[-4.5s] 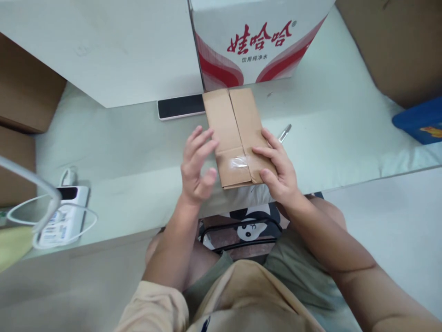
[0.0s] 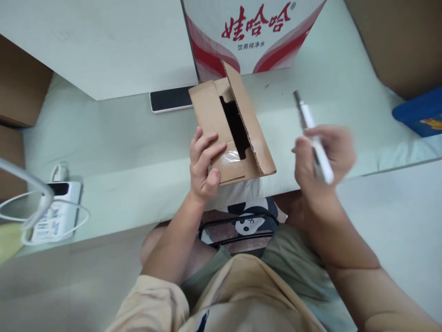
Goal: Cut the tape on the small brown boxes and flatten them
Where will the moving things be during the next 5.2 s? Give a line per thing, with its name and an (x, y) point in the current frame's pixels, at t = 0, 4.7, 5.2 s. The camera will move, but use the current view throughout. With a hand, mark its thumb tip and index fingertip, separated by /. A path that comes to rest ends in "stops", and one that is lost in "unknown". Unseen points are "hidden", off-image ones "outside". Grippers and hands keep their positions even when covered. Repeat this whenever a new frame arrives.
small brown cardboard box: (231, 129) hidden (401, 21)
white utility knife: (313, 136) hidden (277, 136)
left hand: (216, 173)/(225, 146) (166, 146)/(170, 138) (172, 142)/(181, 139)

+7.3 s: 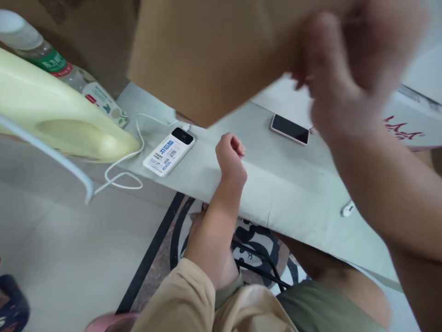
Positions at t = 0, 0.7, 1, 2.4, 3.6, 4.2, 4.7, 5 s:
small brown cardboard box: (224, 51) (372, 194) (368, 190) (370, 174) (387, 183) stops
white utility knife: (349, 208) (349, 208) (349, 208) (349, 208) (356, 200) outside (414, 255) (413, 256)
left hand: (230, 134)/(233, 147) (329, 148)/(330, 145) (345, 161)/(334, 165) (310, 173)/(309, 183) (356, 218)/(371, 204) (361, 218)/(368, 202) stops
right hand: (323, 19)/(304, 50) (408, 222)/(408, 215) (382, 213)/(423, 206) (391, 220)/(403, 194) (346, 207)/(343, 204) outside outside/(412, 285) (439, 280)/(401, 278)

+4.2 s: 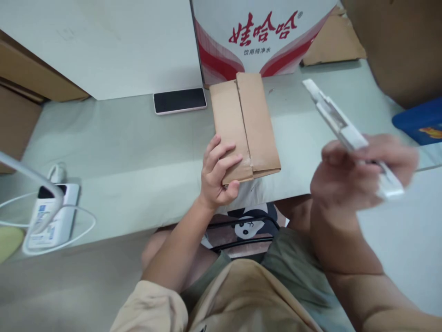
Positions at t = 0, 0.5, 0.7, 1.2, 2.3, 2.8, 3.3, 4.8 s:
small brown cardboard box: (244, 127) (243, 127) (244, 128) (243, 128) (242, 129) (222, 115) (241, 126) (205, 135)
white utility knife: (351, 136) (275, 206) (271, 210) (266, 216) hidden (296, 151) (283, 160) (283, 160)
left hand: (239, 183)/(242, 159) (240, 183)/(244, 159) (241, 185)/(244, 158) (241, 184)/(245, 160) (243, 190)/(238, 159) (190, 162)/(179, 149) (200, 152)/(196, 148) (159, 135)/(167, 141)
right hand: (361, 172)/(339, 160) (278, 251)/(274, 245) (266, 246)/(260, 246) (259, 253)/(249, 252) unknown

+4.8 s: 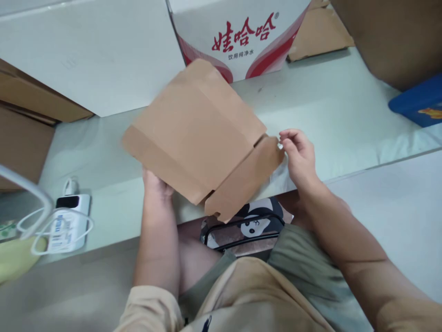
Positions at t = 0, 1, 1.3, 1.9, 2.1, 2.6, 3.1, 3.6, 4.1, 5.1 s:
small brown cardboard box: (202, 138) (435, 29) (318, 42) stops
left hand: (154, 144)/(162, 148) (118, 148)/(148, 150) (118, 147)/(147, 151) (90, 158)/(140, 158) (94, 158)/(132, 161) (100, 157)/(123, 162) (104, 156)/(125, 160) (99, 156)/(127, 157) (104, 156)/(129, 157) (96, 158)/(117, 159)
right hand: (282, 138)/(278, 140) (437, 85)/(430, 111) unknown

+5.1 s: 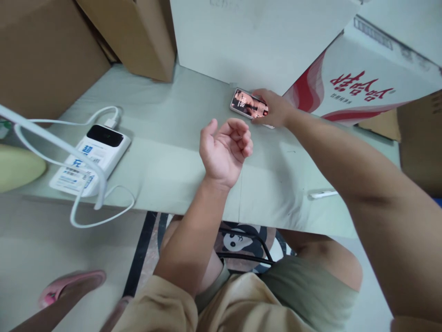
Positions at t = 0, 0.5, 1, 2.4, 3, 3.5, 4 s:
small brown cardboard box: (137, 39) (137, 39) (137, 39) (322, 179) (301, 168) (291, 169) (295, 173)
left hand: (205, 110)/(241, 127) (194, 110)/(230, 123) (184, 115)/(212, 128) (254, 151)/(278, 143) (313, 158)/(305, 163) (280, 152)/(298, 180) (307, 187)/(290, 201)
right hand: (251, 123)/(251, 94) (248, 123)/(245, 92) (234, 104)/(232, 80) (378, 200)/(362, 190) (383, 197)/(372, 173) (387, 203)/(371, 175) (378, 203)/(374, 175)

